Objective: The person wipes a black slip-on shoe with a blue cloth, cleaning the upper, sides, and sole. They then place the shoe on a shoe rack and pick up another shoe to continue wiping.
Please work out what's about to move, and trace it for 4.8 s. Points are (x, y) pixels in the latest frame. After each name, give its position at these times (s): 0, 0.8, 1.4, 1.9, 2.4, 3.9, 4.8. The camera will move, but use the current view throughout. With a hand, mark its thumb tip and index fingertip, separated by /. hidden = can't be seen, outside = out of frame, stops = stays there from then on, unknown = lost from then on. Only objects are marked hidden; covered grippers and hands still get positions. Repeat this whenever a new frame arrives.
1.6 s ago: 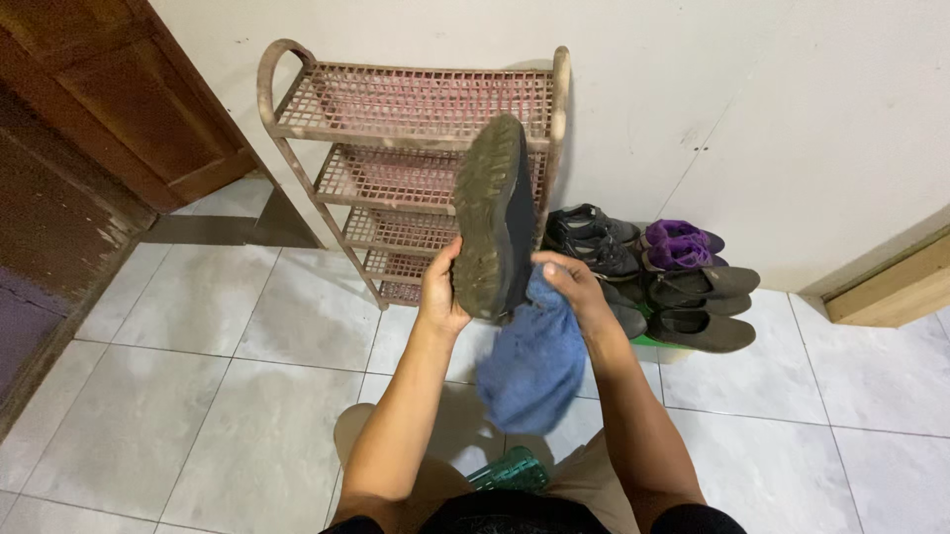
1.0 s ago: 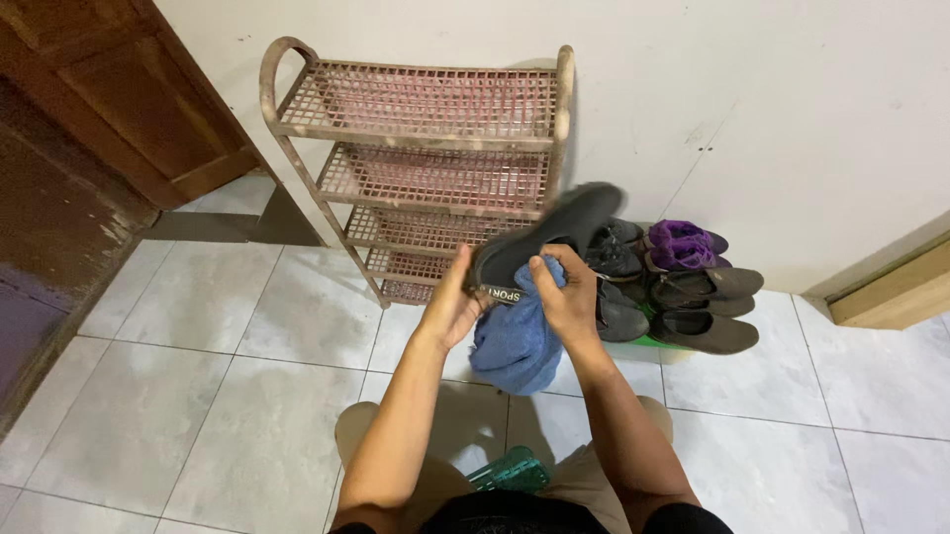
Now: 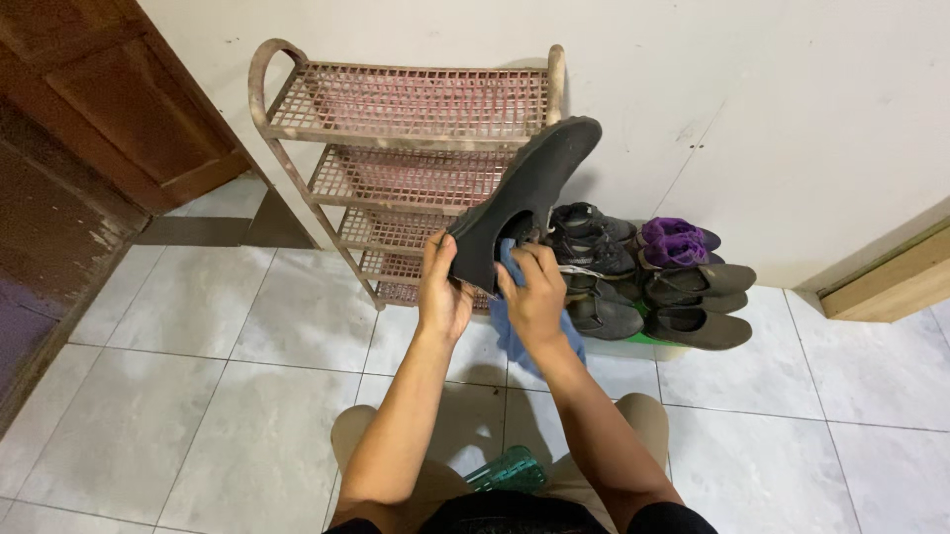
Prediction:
black slip-on shoe: (518, 200) (503, 186) (495, 183) (507, 185) (520, 177) (510, 177) (519, 181)
blue cloth: (521, 319) (519, 300) (506, 338) (530, 310) (508, 330) (511, 345) (538, 334)
left hand: (447, 240)/(451, 228) (451, 248)/(441, 225) (438, 243)/(436, 223) (434, 228)/(438, 209) (428, 208)/(437, 192) (421, 200)/(432, 186) (440, 216)/(444, 201)
right hand: (496, 266)/(511, 252) (522, 249)/(535, 223) (502, 260)/(500, 230) (504, 256)/(507, 223) (503, 253)/(519, 213) (491, 286)/(486, 264) (511, 231)/(526, 234)

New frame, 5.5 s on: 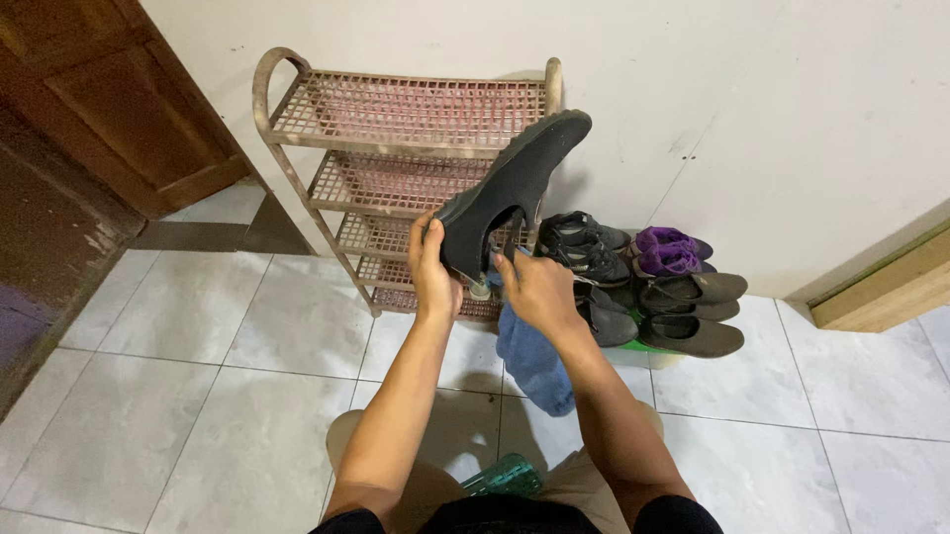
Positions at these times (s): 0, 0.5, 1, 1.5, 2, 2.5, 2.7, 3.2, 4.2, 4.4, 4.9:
black slip-on shoe: (509, 190) (497, 177) (497, 191) (502, 205) (525, 230) (510, 283) (506, 293) (494, 286) (483, 282) (490, 281) (489, 276)
blue cloth: (533, 349) (529, 337) (530, 332) (544, 337) (555, 322) (565, 341) (559, 335) (554, 340) (536, 357) (545, 365) (538, 356)
left hand: (433, 222)/(439, 210) (421, 220)/(431, 214) (428, 227)/(439, 229) (438, 235)/(446, 240) (473, 267)/(476, 269) (506, 271)/(517, 236) (497, 257)/(508, 245) (485, 248)/(488, 242) (472, 264)/(478, 242) (478, 266)/(483, 241) (475, 261)/(484, 237)
right hand: (497, 256)/(509, 268) (500, 263)/(511, 257) (500, 266)/(496, 254) (509, 247)/(530, 253) (543, 220)/(559, 225) (521, 263)/(535, 254) (517, 276)/(526, 261) (508, 287)/(513, 277) (496, 299)/(498, 293) (500, 311)/(502, 305) (505, 322)/(511, 320)

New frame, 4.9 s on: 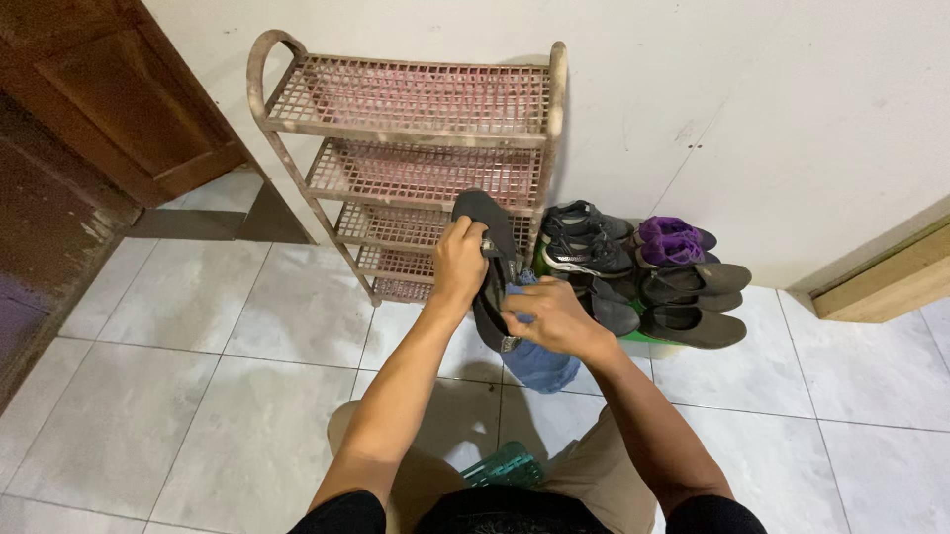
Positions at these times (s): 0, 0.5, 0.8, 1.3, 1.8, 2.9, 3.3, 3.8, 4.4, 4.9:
black slip-on shoe: (490, 268) (485, 266) (480, 259) (480, 253) (482, 246) (397, 225) (464, 264) (435, 219) (470, 231) (481, 231)
blue cloth: (539, 350) (546, 361) (540, 351) (527, 340) (524, 346) (586, 335) (548, 333) (589, 345) (542, 327) (522, 359)
left hand: (475, 252)/(485, 228) (482, 251)/(481, 227) (473, 240)/(476, 223) (469, 233)/(475, 211) (468, 228)/(471, 203) (374, 219)/(372, 194) (453, 249)/(471, 225) (395, 203)/(392, 171) (442, 211)/(444, 181) (451, 204)/(457, 175)
right hand: (506, 316)/(512, 314) (495, 281)/(504, 261) (489, 264)/(499, 257) (505, 286)/(505, 281) (513, 311)/(510, 303) (644, 271)/(638, 268) (582, 246)/(580, 237) (545, 297)/(542, 291) (530, 284)/(522, 229) (509, 310)/(510, 291)

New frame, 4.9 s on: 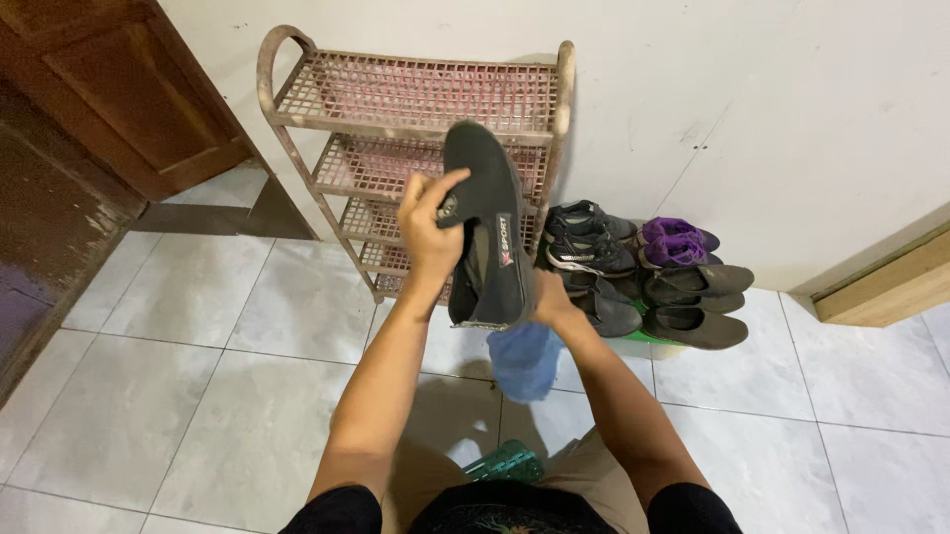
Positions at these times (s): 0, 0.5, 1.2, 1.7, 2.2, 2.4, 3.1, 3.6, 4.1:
black slip-on shoe: (487, 225) (458, 210) (469, 229) (489, 225) (510, 207) (510, 211) (531, 202) (515, 208) (476, 190)
blue cloth: (524, 356) (558, 344) (561, 317) (564, 344) (543, 334) (555, 344) (572, 334) (555, 330) (567, 318)
small black strip: hidden hidden hidden (471, 320) (478, 331) (490, 331) (514, 389) stops
left hand: (458, 199)/(465, 169) (433, 190)/(432, 161) (452, 217)/(455, 183) (498, 218)/(496, 184) (513, 297)/(508, 259) (511, 304)/(513, 301) (463, 294)/(468, 256) (503, 233)/(515, 226) (484, 228)/(466, 191)
right hand: (512, 307)/(514, 288) (522, 287)/(539, 254) (554, 260)/(555, 250) (513, 264)/(522, 251) (536, 240)/(533, 227) (540, 244)/(534, 231) (555, 233)/(552, 224) (535, 242)/(533, 233) (554, 248)/(553, 220)

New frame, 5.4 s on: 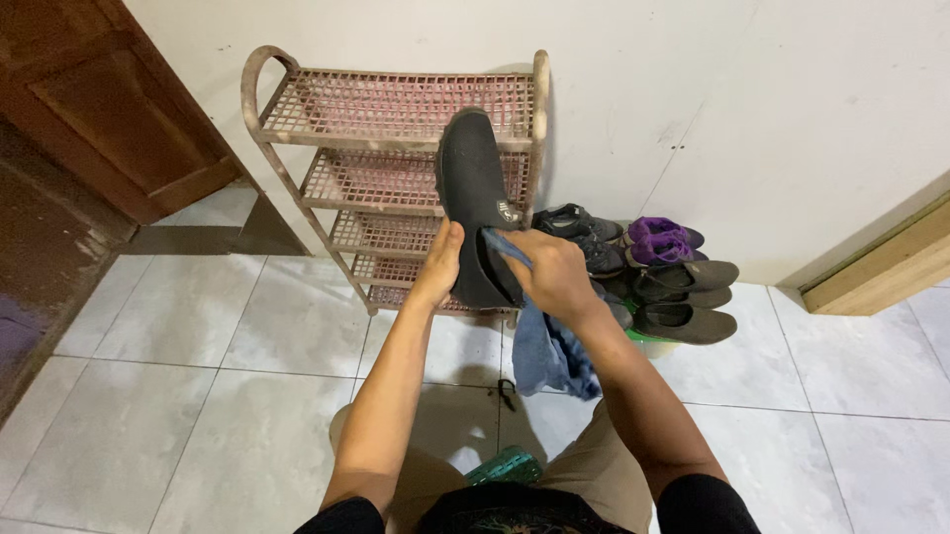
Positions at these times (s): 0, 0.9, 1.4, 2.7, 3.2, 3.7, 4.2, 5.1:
black slip-on shoe: (478, 209) (477, 205) (480, 222) (486, 204) (492, 197) (523, 198) (528, 201) (507, 200)
blue cloth: (551, 341) (520, 341) (528, 350) (528, 358) (500, 373) (517, 352) (516, 359) (522, 342)
left hand: (454, 225)/(453, 213) (459, 261)/(463, 180) (463, 270)/(464, 190) (465, 257)/(469, 186) (471, 254)/(479, 182) (484, 243)/(471, 192) (473, 232)/(479, 210) (455, 227)/(455, 205)
right hand: (504, 252)/(498, 234) (503, 266)/(479, 238) (504, 266)/(499, 242) (496, 289)/(490, 281) (479, 300)/(481, 277) (492, 285)/(489, 270) (475, 299)/(485, 266) (505, 262)/(497, 240)

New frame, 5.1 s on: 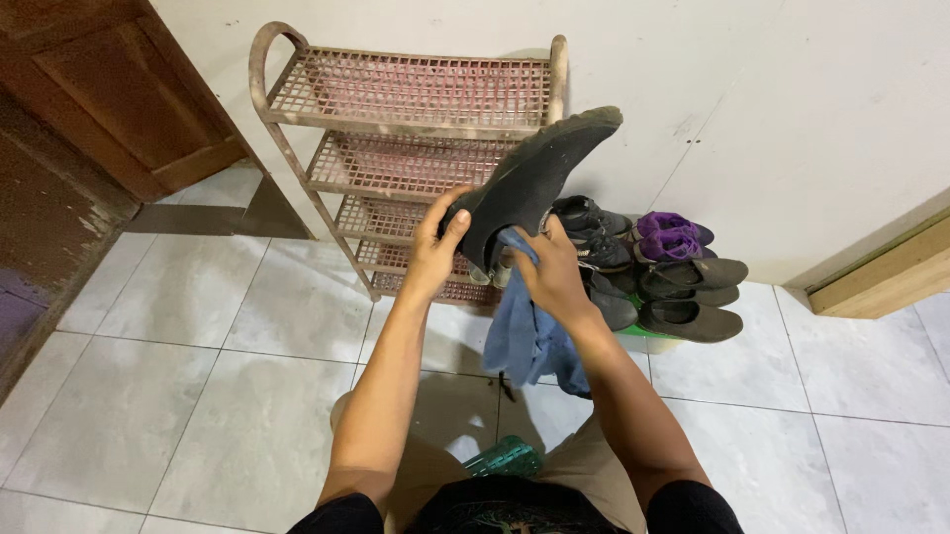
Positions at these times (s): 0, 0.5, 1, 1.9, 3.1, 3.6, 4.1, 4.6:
black slip-on shoe: (522, 187) (514, 181) (511, 174) (509, 187) (504, 176) (498, 179) (506, 173) (475, 171)
blue cloth: (531, 332) (504, 341) (533, 362) (512, 347) (521, 330) (522, 358) (499, 341) (498, 353)
left hand: (468, 212)/(469, 190) (463, 209)/(464, 188) (463, 207)/(458, 188) (461, 218)/(458, 200) (456, 211)/(454, 191) (451, 215)/(446, 196) (465, 224)/(452, 205) (437, 217)/(429, 200)
right hand: (518, 251)/(511, 228) (510, 286)/(497, 267) (520, 267)/(498, 251) (520, 287)/(502, 276) (515, 259)/(508, 240) (504, 281)/(501, 274) (488, 243)/(499, 234) (486, 285)/(496, 269)

